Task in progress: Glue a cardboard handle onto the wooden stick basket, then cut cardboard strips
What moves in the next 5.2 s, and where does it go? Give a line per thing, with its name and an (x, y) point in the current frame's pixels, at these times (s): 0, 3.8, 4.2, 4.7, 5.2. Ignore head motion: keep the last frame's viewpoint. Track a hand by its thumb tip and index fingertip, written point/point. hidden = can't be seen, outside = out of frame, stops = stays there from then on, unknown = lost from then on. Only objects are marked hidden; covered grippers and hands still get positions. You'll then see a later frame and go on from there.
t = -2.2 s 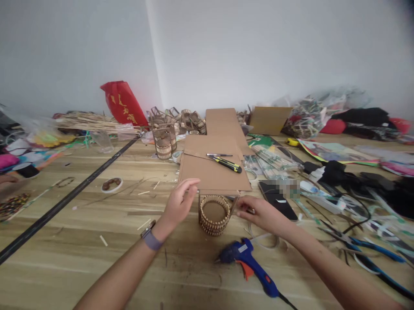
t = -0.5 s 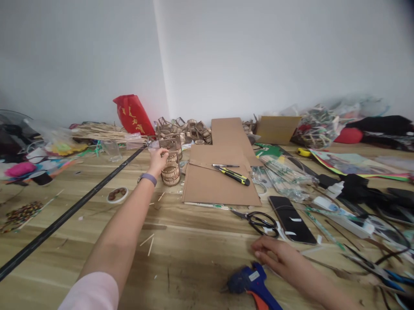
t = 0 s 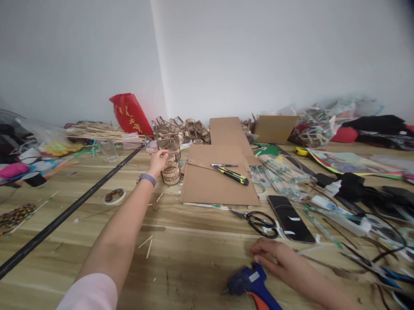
small cardboard sheet with rounded corners: (220, 201) (244, 196) (238, 215) (229, 242) (226, 231)
blue hot glue gun: (252, 283) (252, 283) (252, 283) (252, 283) (254, 297)
left hand: (170, 153)/(167, 150) (206, 210)/(210, 211) unknown
right hand: (254, 254)/(252, 261) (237, 179)/(232, 172) (224, 222)/(200, 212) unknown

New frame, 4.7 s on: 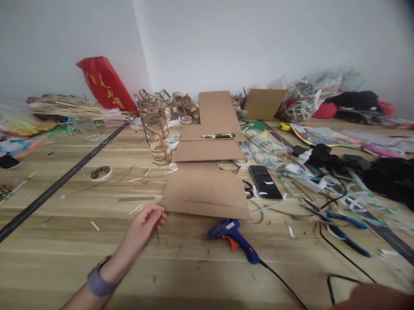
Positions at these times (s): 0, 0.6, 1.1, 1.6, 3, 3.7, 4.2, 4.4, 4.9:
small cardboard sheet with rounded corners: (206, 191) (205, 191) (206, 190) (206, 191) hidden hidden (198, 237) (202, 237) (204, 211)
blue hot glue gun: (232, 234) (231, 239) (296, 213) (320, 199) (314, 203) stops
left hand: (164, 210)/(164, 211) (167, 190)/(163, 185) (181, 206)/(177, 189) (181, 215)/(181, 196) unknown

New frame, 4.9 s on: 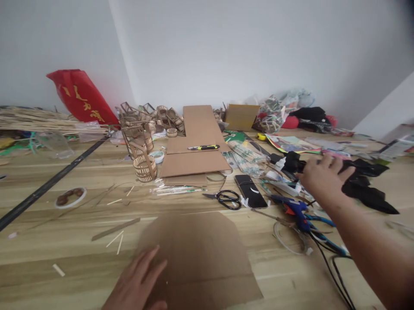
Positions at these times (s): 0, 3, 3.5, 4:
yellow and black utility knife: (205, 147) hidden (242, 222) hidden

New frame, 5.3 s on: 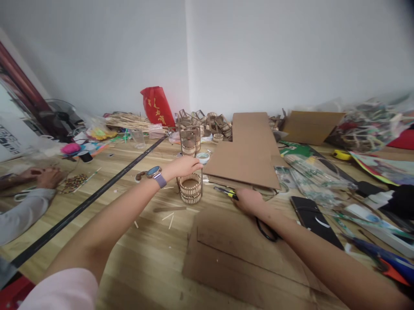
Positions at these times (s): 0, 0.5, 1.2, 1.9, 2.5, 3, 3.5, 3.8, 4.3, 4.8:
yellow and black utility knife: (236, 196) (238, 195) (226, 229) stops
black pen: (222, 190) (225, 190) (236, 198) stops
left hand: (202, 166)/(196, 171) (199, 180)/(198, 179) (188, 190)/(189, 193) (182, 189)/(183, 194) (194, 172)/(194, 160) (196, 163)/(190, 163) (196, 167)/(197, 164) (196, 163)/(198, 161) (190, 176)/(197, 175) (179, 180)/(181, 182)
right hand: (234, 201)/(235, 196) (238, 202)/(239, 197) (227, 230)/(226, 227) stops

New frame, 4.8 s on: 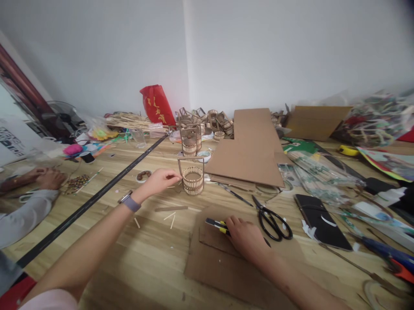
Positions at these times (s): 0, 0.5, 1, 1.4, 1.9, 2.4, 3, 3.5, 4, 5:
small cardboard sheet with rounded corners: (239, 258) (239, 258) (239, 258) (239, 258) (239, 258) (252, 263) (255, 259) (251, 251) stops
yellow and black utility knife: (228, 229) (228, 229) (228, 228) (228, 229) (236, 234) (270, 231) (283, 236) stops
clear plastic ruler: (243, 253) (243, 253) (243, 253) (243, 253) (243, 253) (243, 253) (262, 293) (259, 284) (255, 273) (255, 273)
left hand: (180, 179)/(182, 181) (170, 186)/(171, 186) (182, 159)/(183, 158) (181, 159)/(181, 159) (177, 161)/(176, 154) (218, 266)/(224, 254) (214, 263)/(220, 257) (201, 274)/(209, 264) (199, 268)/(210, 258) (198, 261)/(205, 254)
right hand: (231, 231)/(229, 228) (231, 231)/(229, 228) (231, 231)/(229, 227) (231, 231)/(228, 228) (241, 238)/(238, 234) (265, 237)/(270, 227) unknown

